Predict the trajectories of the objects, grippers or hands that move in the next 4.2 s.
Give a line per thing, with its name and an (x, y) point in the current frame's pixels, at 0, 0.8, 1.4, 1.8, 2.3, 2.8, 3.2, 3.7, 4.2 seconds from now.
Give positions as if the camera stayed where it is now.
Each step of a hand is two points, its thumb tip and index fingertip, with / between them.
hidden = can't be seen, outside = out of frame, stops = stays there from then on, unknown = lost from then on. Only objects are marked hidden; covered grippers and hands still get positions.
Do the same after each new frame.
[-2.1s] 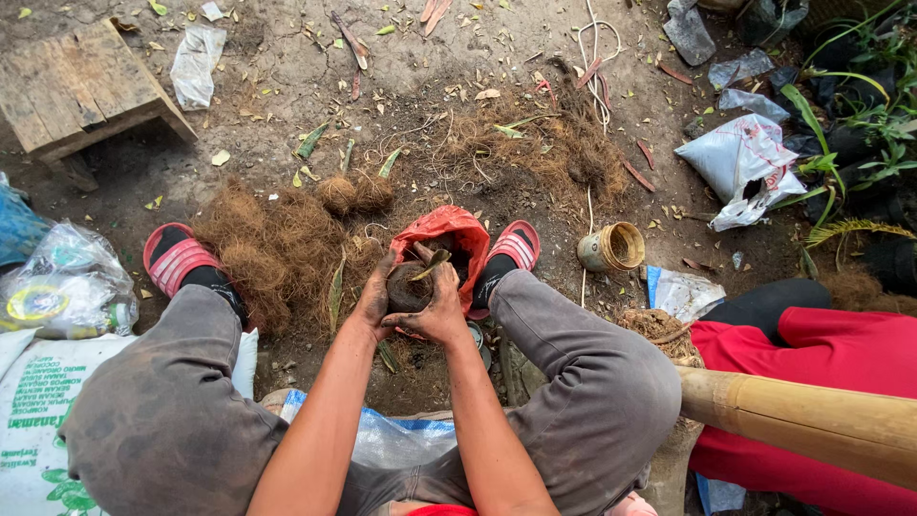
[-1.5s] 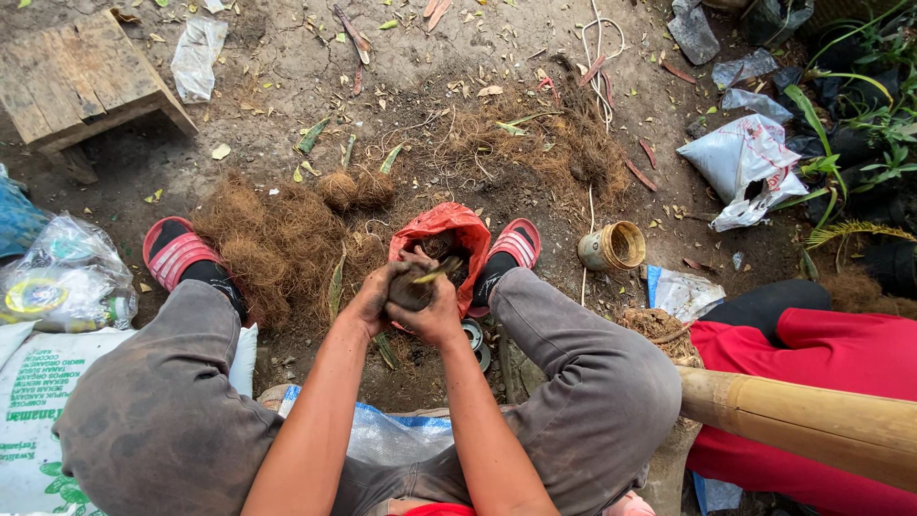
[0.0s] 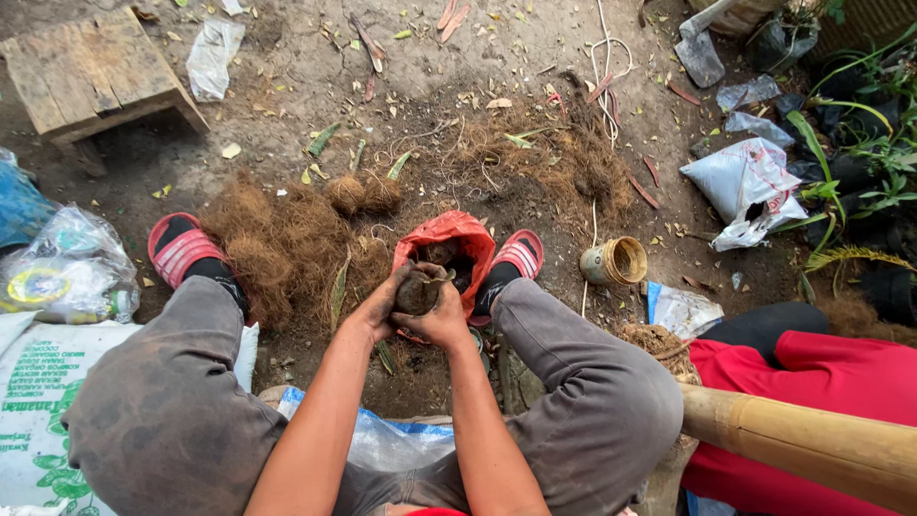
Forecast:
soil ball with snake plant cutting: (417, 294) (392, 285) (387, 285) (385, 288) (390, 283) (390, 273) (399, 273) (414, 280) (420, 279)
left hand: (405, 261)/(427, 271) (377, 263)/(388, 259) (374, 262)/(379, 263) (376, 269)/(377, 275) (378, 263)/(381, 264) (367, 254)/(384, 255) (380, 255)/(382, 249) (400, 263)/(399, 255) (413, 262)/(406, 251)
right hand: (392, 316)/(415, 269) (436, 283)/(426, 260) (432, 282)/(444, 270) (422, 290)/(441, 281) (447, 274)/(454, 269) (443, 285)/(450, 273) (421, 300)/(430, 287) (437, 284)/(444, 274) (429, 286)/(440, 279)

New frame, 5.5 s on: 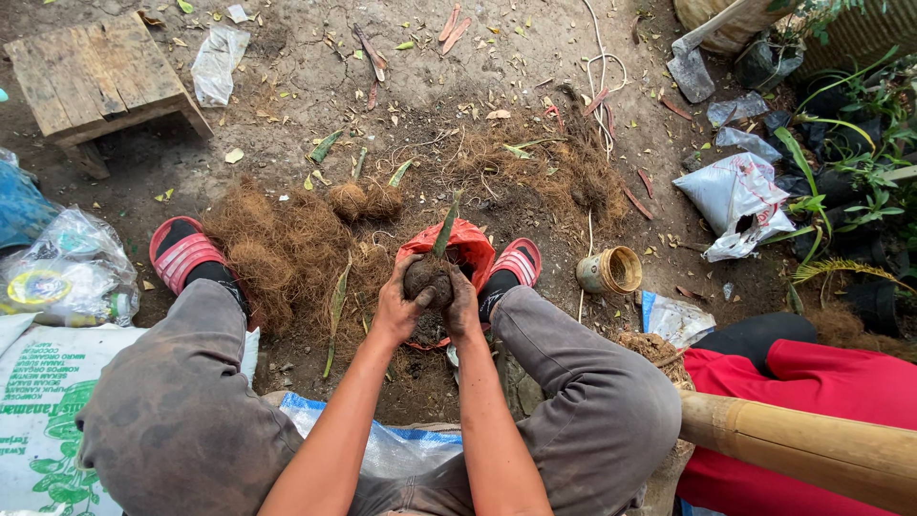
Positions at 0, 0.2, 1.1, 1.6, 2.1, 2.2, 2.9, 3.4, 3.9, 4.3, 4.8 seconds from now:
soil ball with snake plant cutting: (427, 281) (433, 286) (428, 295) (427, 304) (430, 301) (431, 300) (432, 305) (434, 300) (427, 300) stops
left hand: (435, 295)/(420, 259) (436, 297)/(423, 262) (420, 289)/(416, 272) (414, 297)/(412, 280) (414, 294)/(418, 276) (437, 297)/(424, 275) (433, 296)/(430, 283) (426, 286)/(424, 280) (418, 279)/(426, 279) (409, 276)/(416, 276) (415, 275)/(410, 271)
right hand: (455, 269)/(438, 261) (475, 269)/(444, 264) (457, 281)/(445, 281) (460, 277)/(448, 286) (494, 276)/(451, 282) (496, 282)/(452, 282) (481, 287)/(446, 282) (491, 289)/(475, 285) (451, 287)/(441, 284) (468, 272)/(446, 284) (445, 290)/(440, 283)

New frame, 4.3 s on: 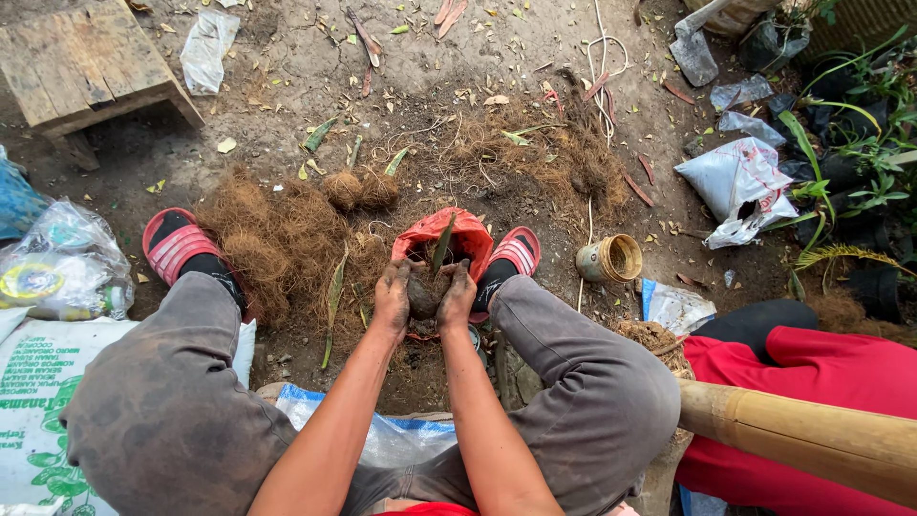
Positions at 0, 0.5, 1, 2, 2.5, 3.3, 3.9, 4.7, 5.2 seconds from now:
soil ball with snake plant cutting: (424, 292) (422, 289) (429, 285) (430, 282) (431, 284) (433, 278) (433, 269) (430, 267) (426, 272)
left hand: (406, 265)/(414, 265) (413, 263)/(407, 260) (452, 311)/(421, 256) (433, 283)/(420, 258) (431, 284)/(416, 250) (430, 280)/(425, 254) (432, 273)/(414, 253) (412, 265)/(419, 270) (406, 261)/(412, 272)
right hand: (467, 260)/(444, 272) (443, 278)/(438, 272) (475, 264)/(438, 255) (467, 263)/(438, 258) (467, 264)/(433, 257) (461, 269)/(436, 259) (454, 262)/(460, 264) (441, 268)/(464, 259) (426, 274)/(457, 259)

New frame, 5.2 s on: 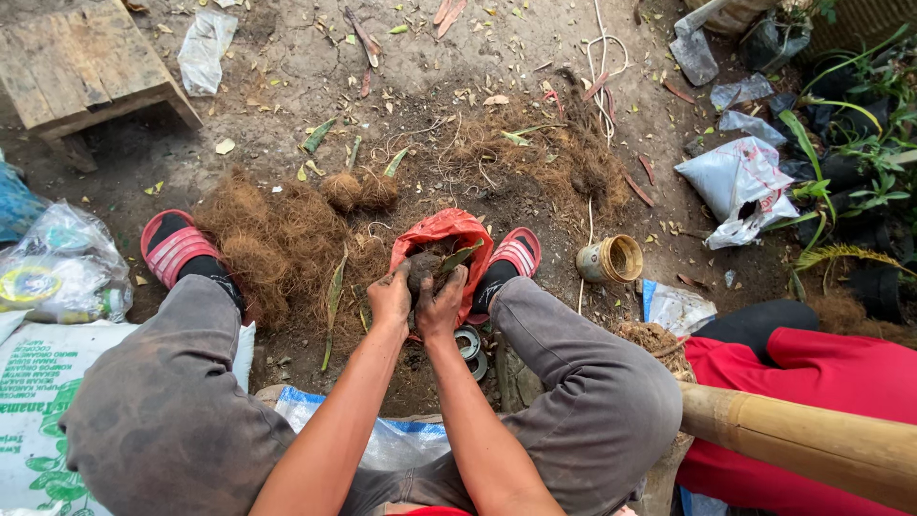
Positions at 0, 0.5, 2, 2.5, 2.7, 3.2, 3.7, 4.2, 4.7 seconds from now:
soil ball with snake plant cutting: (427, 277) (428, 286) (421, 299) (416, 286) (420, 287) (405, 302) (409, 297) (404, 297) (387, 307)
left hand: (407, 266)/(413, 277) (408, 256)/(434, 262) (403, 278)/(419, 264) (388, 265)/(409, 255) (401, 265)/(418, 274) (399, 275)/(404, 292) (403, 271)/(391, 290) (398, 268)/(398, 278) (376, 279)/(387, 285)
right hand: (427, 279)/(458, 264) (439, 281)/(441, 264) (461, 276)/(448, 263) (388, 296)/(425, 266) (396, 299)/(424, 267) (383, 318)/(408, 279) (389, 309)/(417, 280) (382, 315)/(408, 276) (370, 334)/(392, 273)

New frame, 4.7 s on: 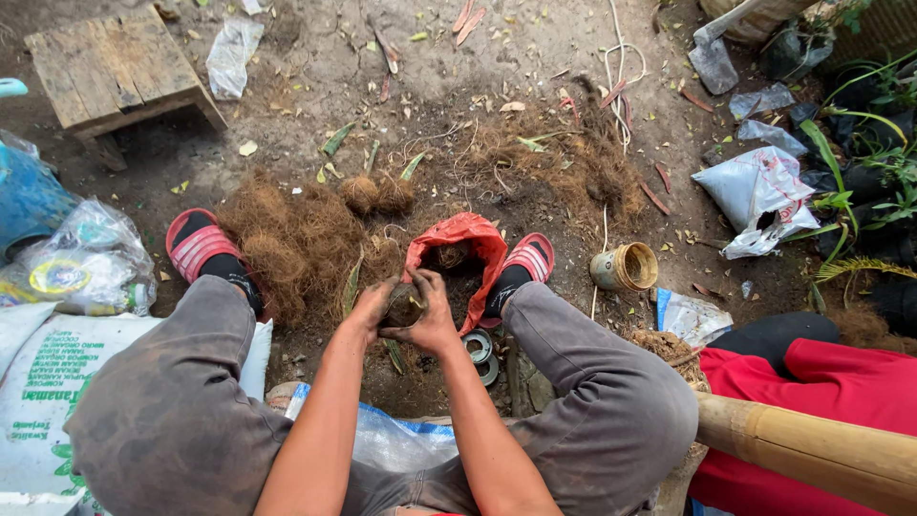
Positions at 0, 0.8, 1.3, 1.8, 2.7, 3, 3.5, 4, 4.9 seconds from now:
soil ball with snake plant cutting: (403, 305) (332, 267) (294, 258) (302, 267) (296, 277) (315, 263) (365, 263) (363, 275) (411, 278)
tuft of brown coconut fiber: hidden (305, 208) (307, 211) (325, 209) (350, 190) (396, 249) (379, 249) (378, 258) (420, 271)
left hand: (392, 278)/(403, 284) (359, 278)/(319, 253) (321, 256)/(284, 242) (323, 261)/(301, 256) (317, 272)/(281, 276) (328, 258)/(305, 242) (380, 261)/(362, 244) (375, 269)/(355, 250) (418, 299)/(405, 260)
right hand: (386, 332)/(409, 272) (390, 249)/(375, 252) (323, 228)/(320, 208) (340, 230)/(353, 208) (402, 211)/(391, 192) (428, 258)/(411, 235) (393, 263)/(400, 237) (402, 277)/(400, 261) (405, 284)/(422, 255)

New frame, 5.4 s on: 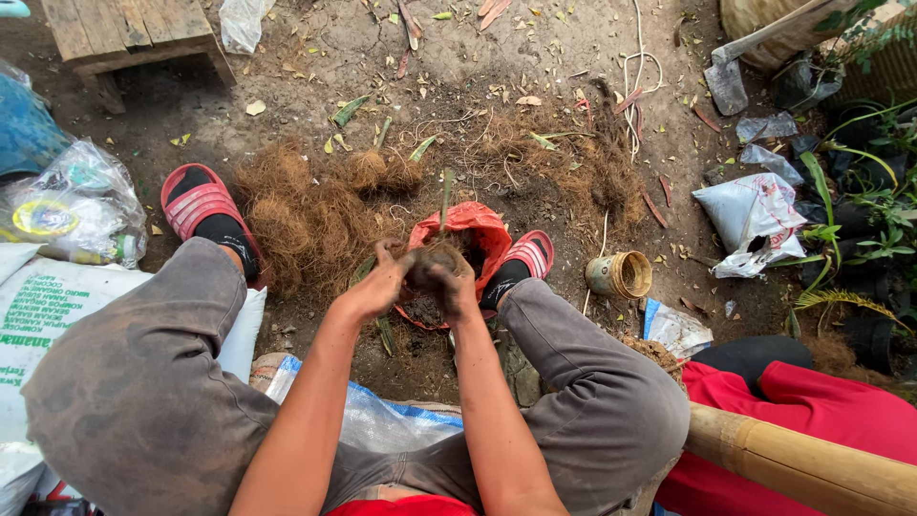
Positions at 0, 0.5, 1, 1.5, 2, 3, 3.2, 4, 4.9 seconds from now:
soil ball with snake plant cutting: (434, 268) (432, 274) (432, 276) (438, 284) (435, 281) (439, 274) (441, 278) (429, 280) (425, 287)
tuft of brown coconut fiber: hidden (376, 234) (376, 234) (358, 232) (362, 228) (431, 267) (437, 272) (427, 276) (422, 282)
left hand: (409, 249)/(393, 238) (409, 243)/(427, 251) (420, 264)/(420, 262) (359, 245)/(353, 241) (364, 257)/(373, 225) (433, 283)/(420, 264) (428, 277)/(427, 265) (420, 272)/(417, 245) (410, 270)/(413, 253)
right hand: (433, 269)/(436, 249) (423, 275)/(429, 247) (418, 283)/(446, 258) (434, 284)/(447, 273) (429, 283)/(448, 276) (456, 269)/(441, 253) (448, 265)/(437, 256) (448, 273)/(428, 256) (442, 282)/(418, 271)

